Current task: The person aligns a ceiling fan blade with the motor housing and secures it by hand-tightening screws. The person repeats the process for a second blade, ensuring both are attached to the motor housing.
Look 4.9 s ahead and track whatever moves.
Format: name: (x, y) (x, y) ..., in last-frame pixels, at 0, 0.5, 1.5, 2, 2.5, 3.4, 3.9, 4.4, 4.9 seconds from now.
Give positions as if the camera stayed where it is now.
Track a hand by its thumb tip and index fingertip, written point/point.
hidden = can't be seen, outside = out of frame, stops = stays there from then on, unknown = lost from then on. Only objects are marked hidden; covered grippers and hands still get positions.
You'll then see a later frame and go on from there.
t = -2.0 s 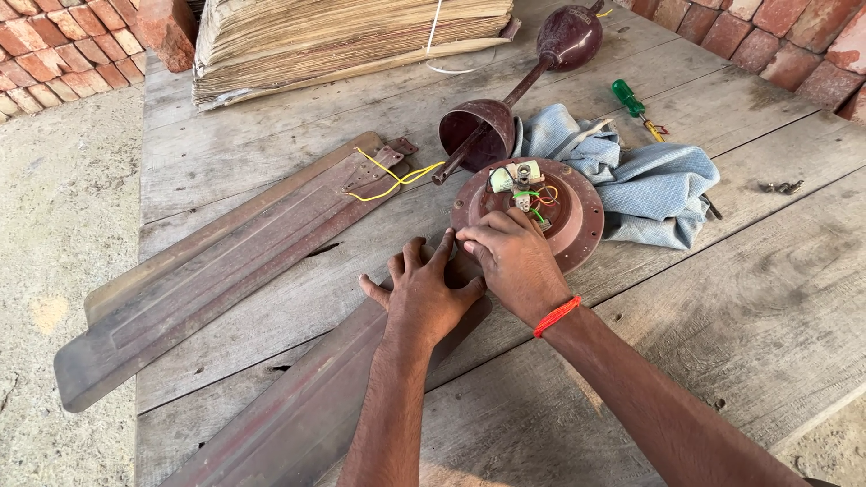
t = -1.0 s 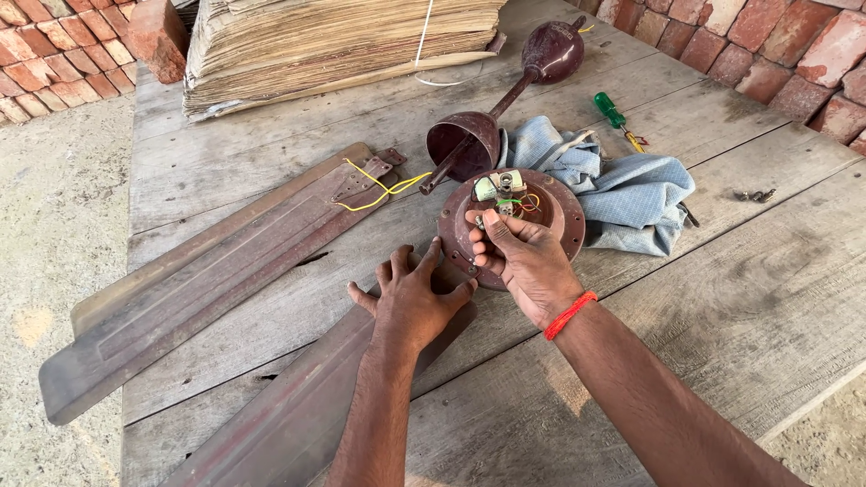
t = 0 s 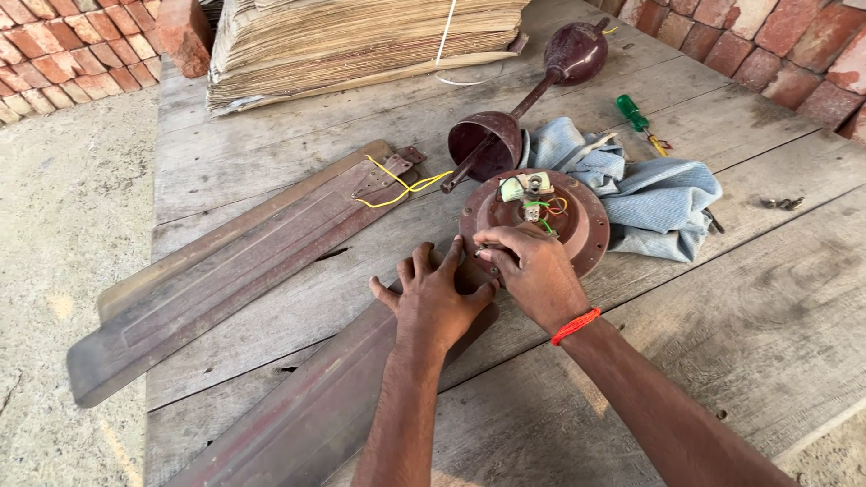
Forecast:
left hand: (493, 294)/(459, 243) (491, 295)/(461, 243) (491, 293)/(458, 241) (504, 306)/(463, 259) (484, 333)/(466, 278) stops
right hand: (486, 253)/(480, 238) (489, 263)/(474, 243) (482, 262)/(472, 251) (479, 259)/(471, 250) (478, 259)/(479, 250) stops

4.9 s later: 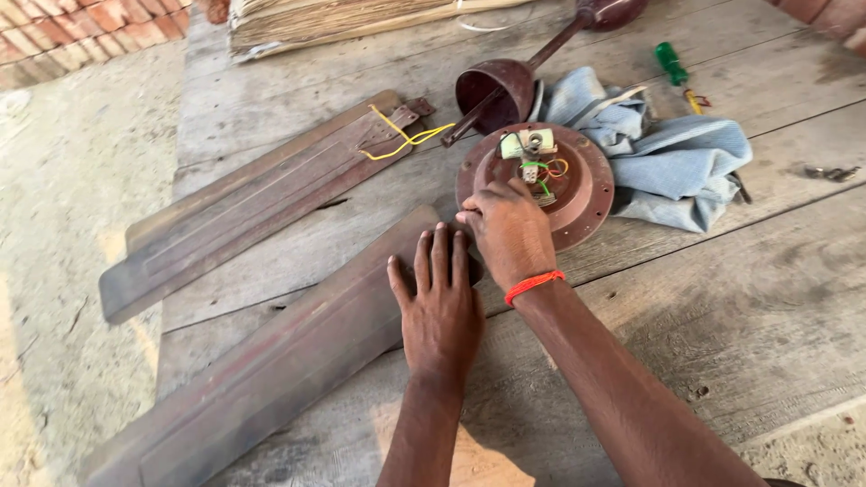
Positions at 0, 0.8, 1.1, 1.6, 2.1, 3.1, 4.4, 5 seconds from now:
left hand: (467, 284)/(455, 230) (483, 276)/(453, 231) (482, 273)/(449, 232) (480, 279)/(456, 232) stops

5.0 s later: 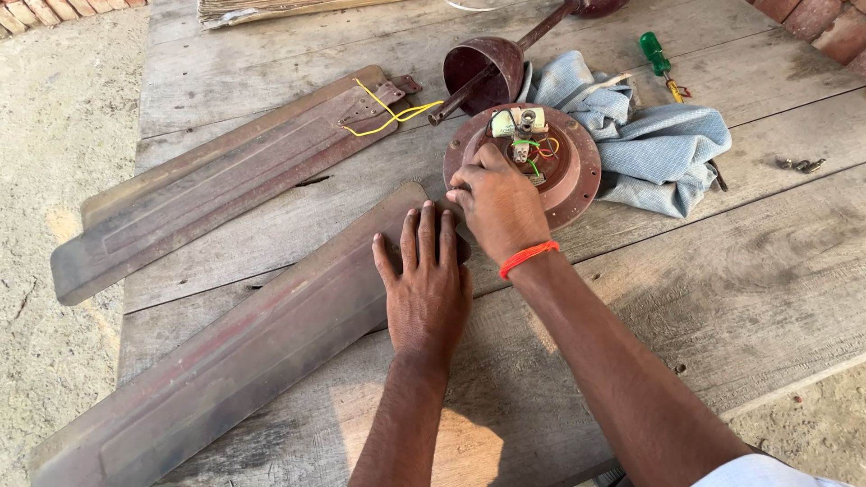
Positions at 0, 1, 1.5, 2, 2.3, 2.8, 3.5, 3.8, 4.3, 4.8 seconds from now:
long screwdriver with green handle and yellow shaft: (677, 95) (677, 95) (677, 95) (677, 95) (677, 95) (677, 95) (679, 91) (689, 90) (690, 19) (514, 29)
left hand: (464, 266)/(447, 211) (463, 264)/(446, 210) (462, 262)/(446, 210) (465, 267)/(447, 212) (464, 267)/(445, 212) (470, 257)/(453, 207) (467, 261)/(463, 215) stops
right hand: (450, 196)/(456, 189) (444, 196)/(457, 178) (448, 193)/(459, 191) (445, 191)/(456, 181) (607, 95)/(603, 87) (712, 149)/(721, 122) (703, 195)/(711, 163) (703, 164)/(692, 161) (648, 120)/(638, 106) (501, 157)/(491, 143)

